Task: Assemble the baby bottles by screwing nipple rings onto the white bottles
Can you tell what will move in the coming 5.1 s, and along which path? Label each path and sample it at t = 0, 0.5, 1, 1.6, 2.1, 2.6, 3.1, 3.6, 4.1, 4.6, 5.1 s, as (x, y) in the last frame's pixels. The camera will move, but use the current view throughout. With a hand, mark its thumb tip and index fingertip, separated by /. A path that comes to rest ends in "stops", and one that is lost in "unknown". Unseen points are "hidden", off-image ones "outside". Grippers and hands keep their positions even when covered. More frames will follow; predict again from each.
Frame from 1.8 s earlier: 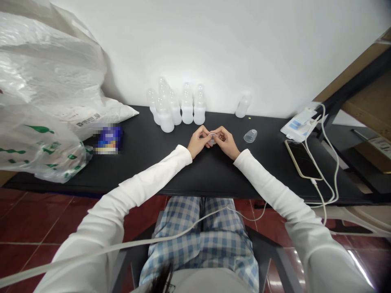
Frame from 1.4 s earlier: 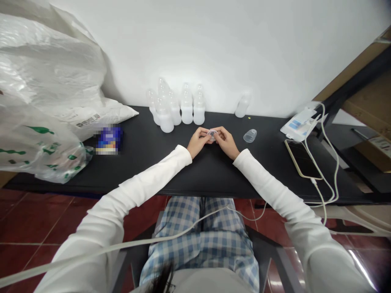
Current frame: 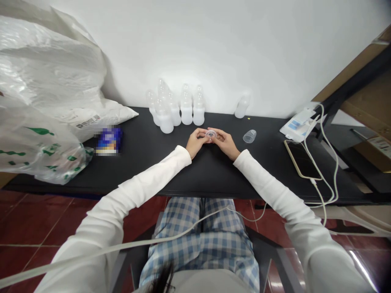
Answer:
translucent screw ring: (211, 134) (211, 135) (210, 138) (210, 138) (210, 137) (209, 138) (211, 138) (210, 137) (219, 135) stops
clear silicone nipple: (211, 134) (211, 135) (210, 138) (210, 138) (210, 136) (210, 137) (211, 137) (211, 135) (221, 132) stops
right hand: (209, 138)/(207, 130) (212, 132)/(208, 130) (210, 135)/(208, 134) (210, 134)/(209, 132) (209, 136)/(207, 131) (208, 136)/(207, 133) (211, 133)/(210, 132) (213, 133)/(213, 128) (216, 133)/(218, 131) (240, 98)/(245, 87) (240, 105)/(246, 94)

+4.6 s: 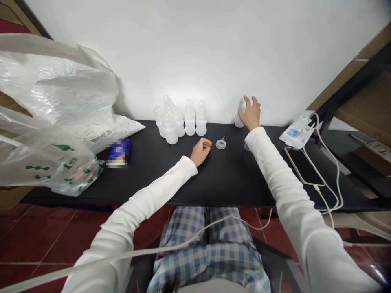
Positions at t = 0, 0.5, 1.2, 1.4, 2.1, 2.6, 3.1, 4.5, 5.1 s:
white baby bottle body: (241, 116) (243, 122) (203, 130) (200, 133) (203, 139) stops
left hand: (208, 148)/(210, 144) (208, 147)/(209, 141) (202, 141)/(192, 130) (198, 142)/(190, 130) (197, 143)/(194, 133) (198, 144)/(196, 132) (197, 145)/(196, 133) (199, 130)/(202, 141) (200, 129)/(202, 140)
right hand: (239, 109)/(243, 99) (240, 115)/(244, 106) (230, 129)/(229, 126) (224, 136)/(227, 132) (219, 142)/(220, 137) (219, 143)/(223, 142) (220, 142)/(221, 137) (219, 143)/(223, 144) (221, 143)/(220, 141)

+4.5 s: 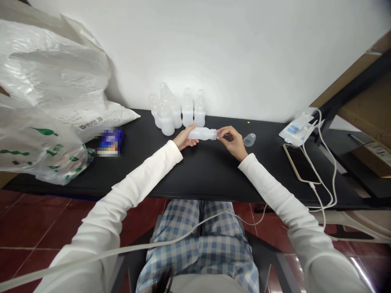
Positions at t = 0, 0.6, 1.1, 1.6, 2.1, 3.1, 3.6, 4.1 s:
clear dome cap: (249, 140) (249, 140) (249, 140) (249, 140) (249, 140) (249, 140) (239, 138) (225, 138)
left hand: (197, 122)/(200, 134) (198, 121)/(200, 132) (201, 140)/(201, 128) (200, 132)/(199, 125) (202, 135)/(200, 127) (207, 142)/(209, 132) (194, 124)/(192, 126) (201, 127)/(199, 131)
right hand: (217, 137)/(221, 138) (219, 137)/(219, 135) (220, 133)/(221, 130) (217, 137)/(218, 133) (217, 139)/(218, 128) (222, 136)/(221, 127) (239, 128)/(238, 130) (233, 128)/(227, 131)

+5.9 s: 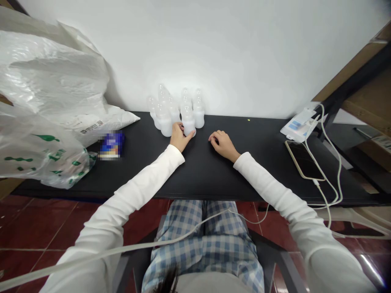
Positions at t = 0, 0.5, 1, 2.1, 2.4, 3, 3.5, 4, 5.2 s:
white baby bottle body: (189, 124) (184, 124) (184, 125) (184, 125) (183, 125) (198, 128) (209, 140) (208, 140) (197, 133)
translucent screw ring: (188, 112) (183, 112) (183, 114) (183, 114) (183, 114) (207, 121) (221, 137) (222, 139) (212, 129)
clear dome cap: (187, 107) (182, 107) (183, 108) (183, 108) (183, 108) (210, 117) (226, 136) (226, 139) (219, 129)
left hand: (194, 132)/(183, 127) (191, 129)/(177, 128) (203, 140)/(206, 135) (201, 138)/(204, 134) (188, 128)/(178, 117) (198, 137)/(195, 121) (204, 145)/(212, 137) (208, 146)/(208, 135) (189, 124)/(194, 130)
right hand: (212, 139)/(210, 142) (211, 140)/(209, 143) (210, 141)/(208, 142) (209, 142)/(208, 143) (209, 142)/(208, 143) (219, 127)/(212, 134) (228, 120)/(221, 132) (228, 123)/(224, 137) (217, 134)/(215, 126)

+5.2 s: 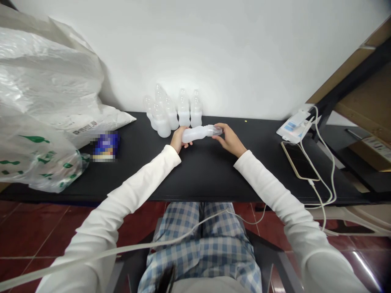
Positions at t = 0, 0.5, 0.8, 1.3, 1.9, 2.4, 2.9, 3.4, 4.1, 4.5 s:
white baby bottle body: (195, 133) (198, 128) (197, 129) (219, 116) stops
translucent screw ring: (210, 130) (225, 130) (228, 125) (233, 124) (225, 132) (219, 137) (212, 136) (207, 133) (213, 136) (200, 138)
clear silicone nipple: (215, 130) hidden hidden hidden hidden hidden hidden (211, 133) (206, 136) (203, 138)
clear dome cap: (217, 130) (228, 129) (232, 125) (238, 125) (229, 132) (223, 137) (217, 136) (213, 133) (217, 136) (210, 134)
left hand: (186, 125)/(191, 131) (191, 123)/(193, 126) (200, 134)/(198, 128) (221, 125)/(216, 115) (222, 139)/(223, 137) (217, 136)/(214, 140) (213, 134)/(207, 137) (209, 124)/(206, 131) (214, 133)/(209, 137) (203, 132)/(198, 132)
right hand: (214, 135)/(213, 127) (225, 135)/(223, 128) (229, 133)/(226, 125) (235, 126)/(235, 122) (232, 122)/(233, 131) (226, 127)/(227, 134) (211, 139)/(214, 137) (215, 132)/(213, 128) (215, 136)/(215, 137) (213, 142)/(210, 139)

